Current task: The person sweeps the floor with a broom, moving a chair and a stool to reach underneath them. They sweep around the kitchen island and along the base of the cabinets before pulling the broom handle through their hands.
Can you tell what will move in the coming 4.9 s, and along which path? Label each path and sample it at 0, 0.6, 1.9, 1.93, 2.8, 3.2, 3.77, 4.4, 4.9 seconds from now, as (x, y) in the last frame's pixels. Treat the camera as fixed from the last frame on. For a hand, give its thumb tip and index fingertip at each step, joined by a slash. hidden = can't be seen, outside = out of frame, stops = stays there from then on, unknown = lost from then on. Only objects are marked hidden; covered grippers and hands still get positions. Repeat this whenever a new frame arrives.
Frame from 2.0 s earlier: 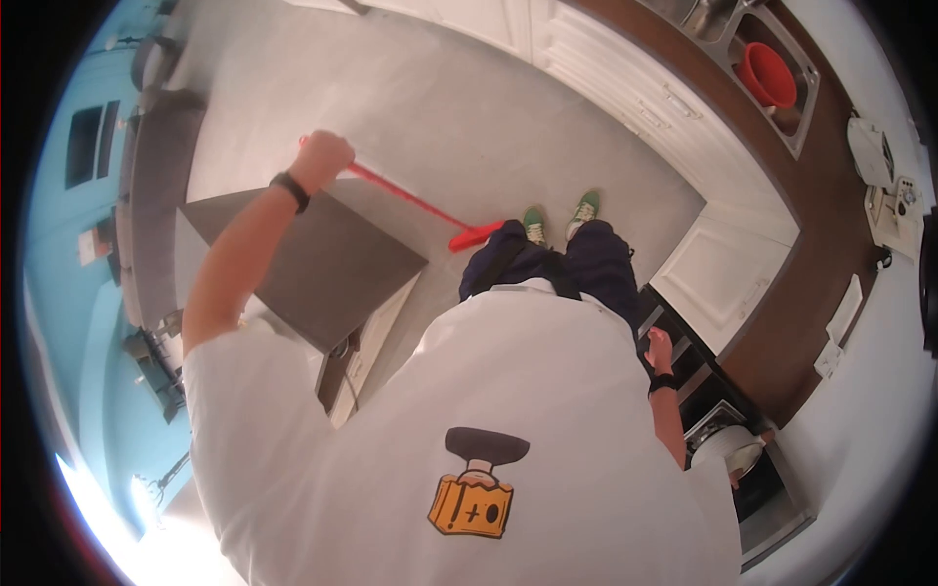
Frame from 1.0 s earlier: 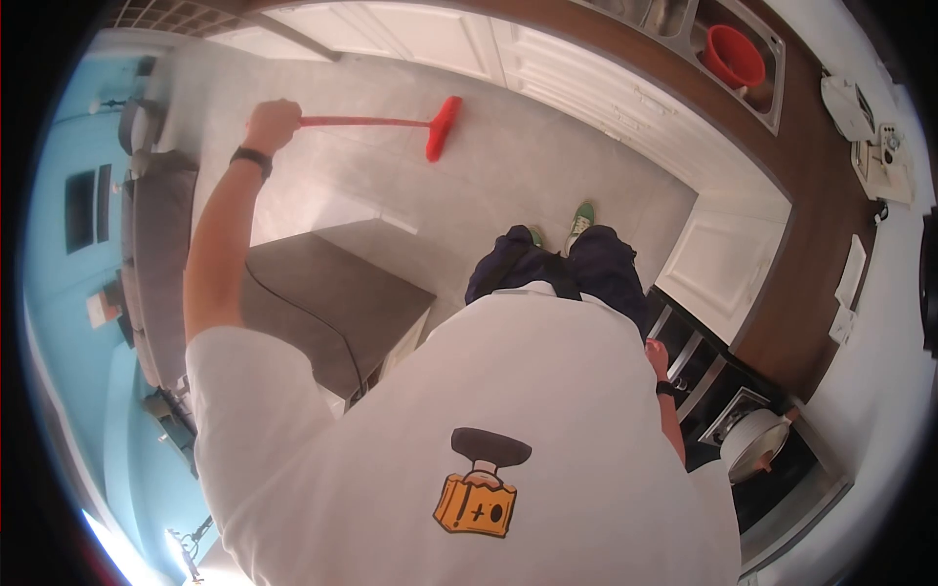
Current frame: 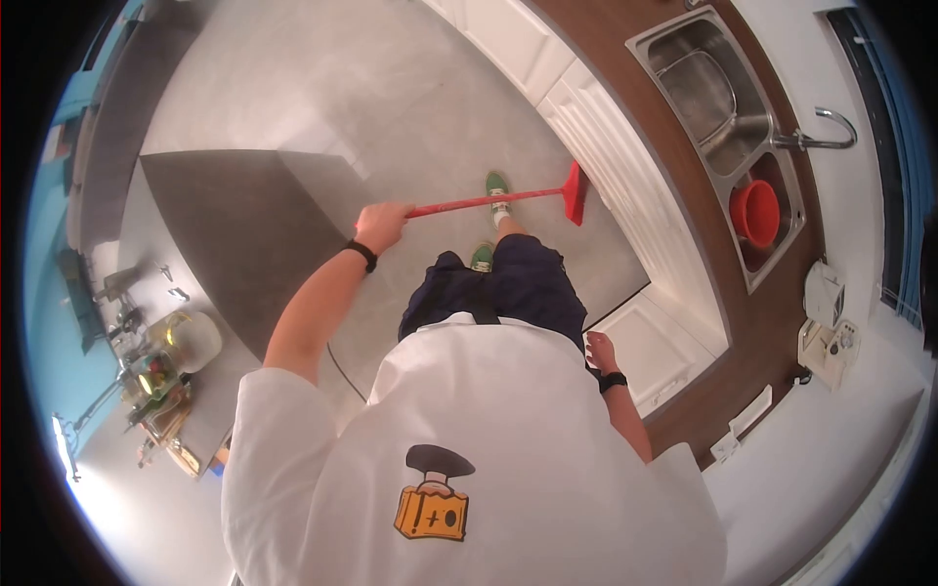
red broom: (498, 198) (426, 98) (234, 119) (239, 123) (356, 244) (284, 188) (309, 203) (265, 157) (234, 107)
left hand: (404, 220)/(408, 214) (336, 154)/(341, 144) (200, 220)/(199, 215) (210, 231)/(208, 227) (428, 321)/(425, 323) (321, 243)/(322, 246) (363, 281)/(360, 282) (281, 217)/(283, 223) (245, 175)/(243, 175)
right hand: (588, 334)/(586, 331) (598, 205)/(594, 202) outside outside outside stops

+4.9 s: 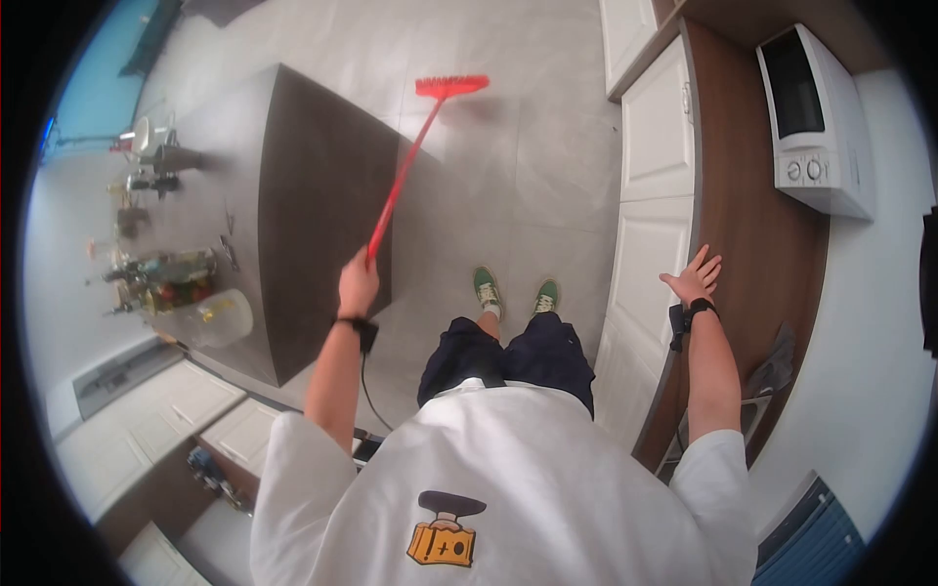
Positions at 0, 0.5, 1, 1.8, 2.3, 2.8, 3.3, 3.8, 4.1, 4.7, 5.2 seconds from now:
red broom: (409, 161) (486, 316) (527, 254) (582, 299) (587, 236) (559, 87) (530, 44) (506, 19) (547, 68) (466, 34) (454, 6)
left hand: (373, 259)/(369, 250) (389, 418)/(390, 405) (458, 334)/(457, 324) (493, 298)/(495, 287) (522, 189)/(524, 184) (479, 62)/(480, 64) (446, 39)/(448, 42) (408, 14)/(408, 18) (473, 55)/(472, 55) (373, 37)/(374, 38) (354, 18)/(353, 22)

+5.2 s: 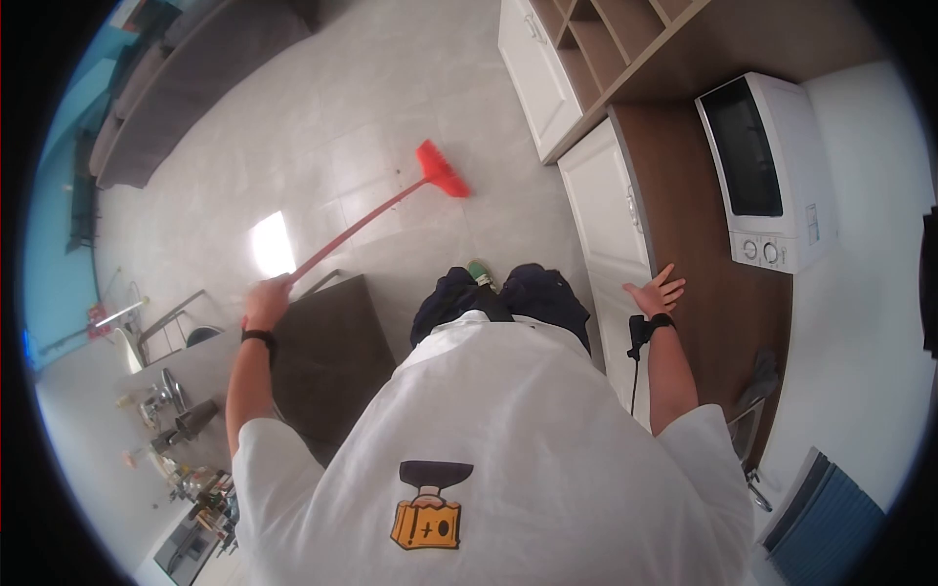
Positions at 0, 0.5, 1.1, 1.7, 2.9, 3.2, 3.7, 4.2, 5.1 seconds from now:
red broom: (374, 214) (459, 171) (372, 151) (430, 66) (356, 253) (410, 282) (437, 309) (364, 236) (403, 273)
left hand: (288, 283)/(289, 284) (393, 214)/(390, 214) (292, 216)/(291, 218) (380, 109)/(378, 113) (398, 372)/(392, 370) (492, 403)/(483, 401) (512, 404)/(509, 401) (414, 301)/(416, 303) (491, 346)/(490, 348)

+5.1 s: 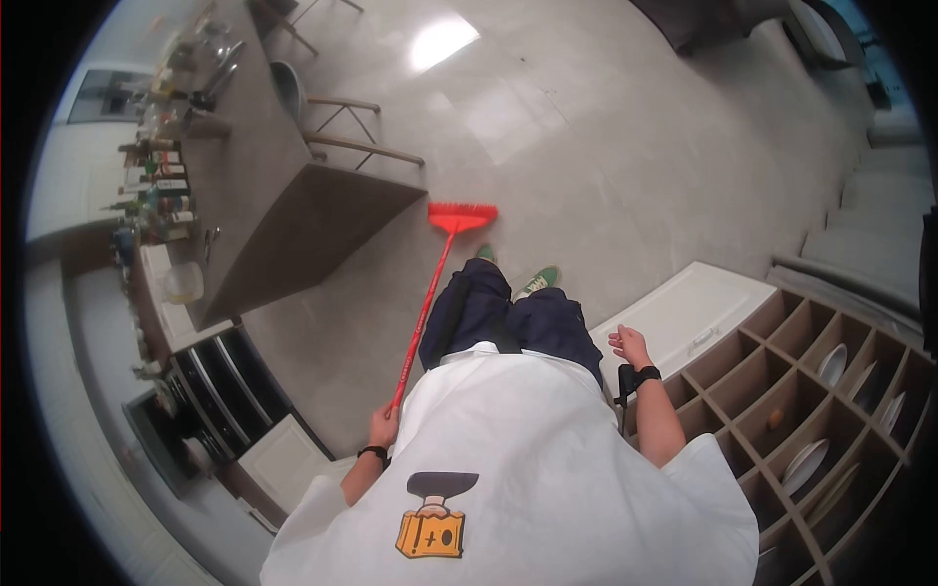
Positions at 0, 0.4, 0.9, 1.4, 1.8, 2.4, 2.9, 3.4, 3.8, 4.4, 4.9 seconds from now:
red broom: (431, 293) (439, 239) (444, 98) (495, 180) (519, 119) (615, 146) (671, 267) (721, 229) (734, 177) (768, 123) (762, 153)
left hand: (396, 405)/(395, 399) (414, 332)/(414, 333) (399, 171)/(399, 173) (368, 289)/(369, 282) (421, 151)/(422, 149) (532, 109)/(533, 107) (693, 223)/(690, 223) (752, 189)/(745, 186) (761, 122)/(754, 120) (773, 65)/(773, 68) (786, 106)/(780, 104)
right hand: (619, 325)/(612, 333) (627, 302)/(622, 312) (620, 295)/(614, 305) (598, 296)/(590, 305) (587, 323)/(577, 327) (600, 332)/(593, 331) (661, 281)/(632, 273) (698, 221)/(695, 217) (690, 166)/(683, 165) (731, 115)/(725, 115) (717, 150)/(709, 154)

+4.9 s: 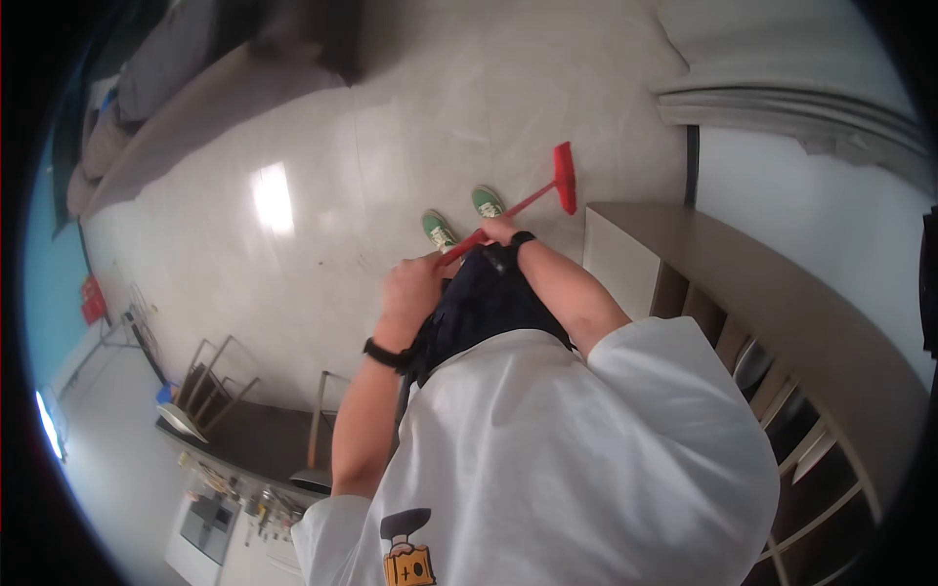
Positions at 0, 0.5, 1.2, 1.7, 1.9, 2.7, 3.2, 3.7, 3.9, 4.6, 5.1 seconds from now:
red broom: (501, 220) (407, 258) (560, 173) (690, 149) (682, 142) (540, 97) (497, 108) (603, 65) (581, 71) (370, 157) (440, 76)
left hand: (441, 267)/(437, 266) (360, 369)/(357, 362) (505, 239)/(501, 230) (675, 163)/(669, 160) (663, 147)/(659, 146) (512, 140)/(500, 144) (516, 166)/(498, 169) (576, 102)/(570, 106) (546, 98)/(546, 104) (344, 251)/(345, 252) (403, 115)/(404, 113)
right hand: (476, 224)/(476, 231) (397, 289)/(404, 285) (532, 182)/(534, 194) (664, 157)/(665, 160) (651, 149)/(653, 154) (490, 139)/(514, 134) (455, 158)/(461, 150) (573, 86)/(582, 85) (552, 94)/(564, 94) (370, 203)/(392, 167) (441, 96)/(455, 100)

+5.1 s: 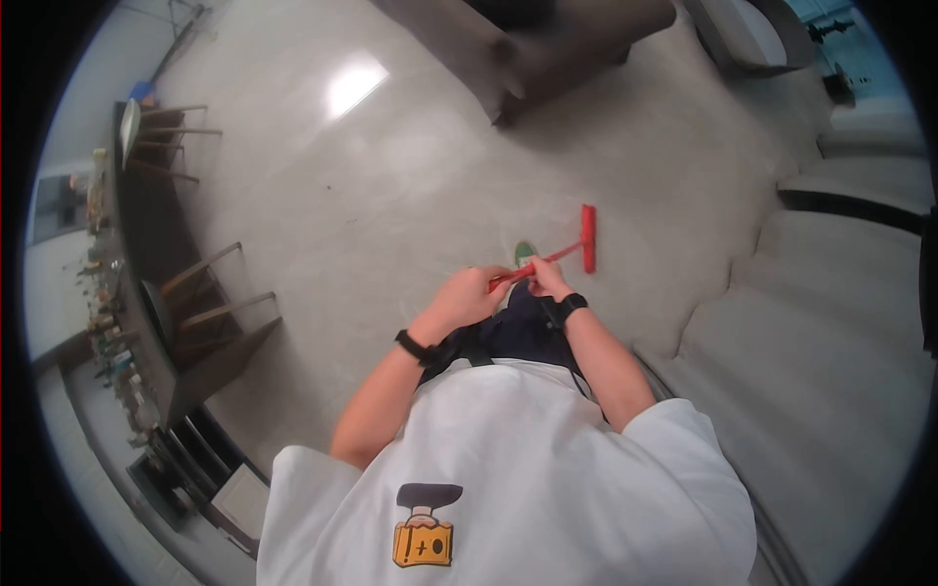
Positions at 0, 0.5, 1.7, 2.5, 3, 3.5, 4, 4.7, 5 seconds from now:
red broom: (544, 261) (556, 229) (281, 156) (325, 120) (303, 168) (362, 243) (499, 305) (467, 255) (454, 227)
left hand: (505, 282)/(506, 275) (500, 187)/(503, 220) (211, 177)/(223, 194) (255, 150)/(265, 158) (268, 226)/(288, 223) (439, 279)/(430, 295) (546, 370)/(543, 377) (513, 314)/(510, 321) (495, 277)/(493, 288)
right hand: (527, 253)/(530, 265) (529, 218)/(527, 227) (292, 175)/(300, 176) (324, 164)/(355, 150) (326, 215)/(332, 201) (406, 237)/(410, 246) (439, 26)/(434, 23) (446, 15)/outside (445, 10)/outside

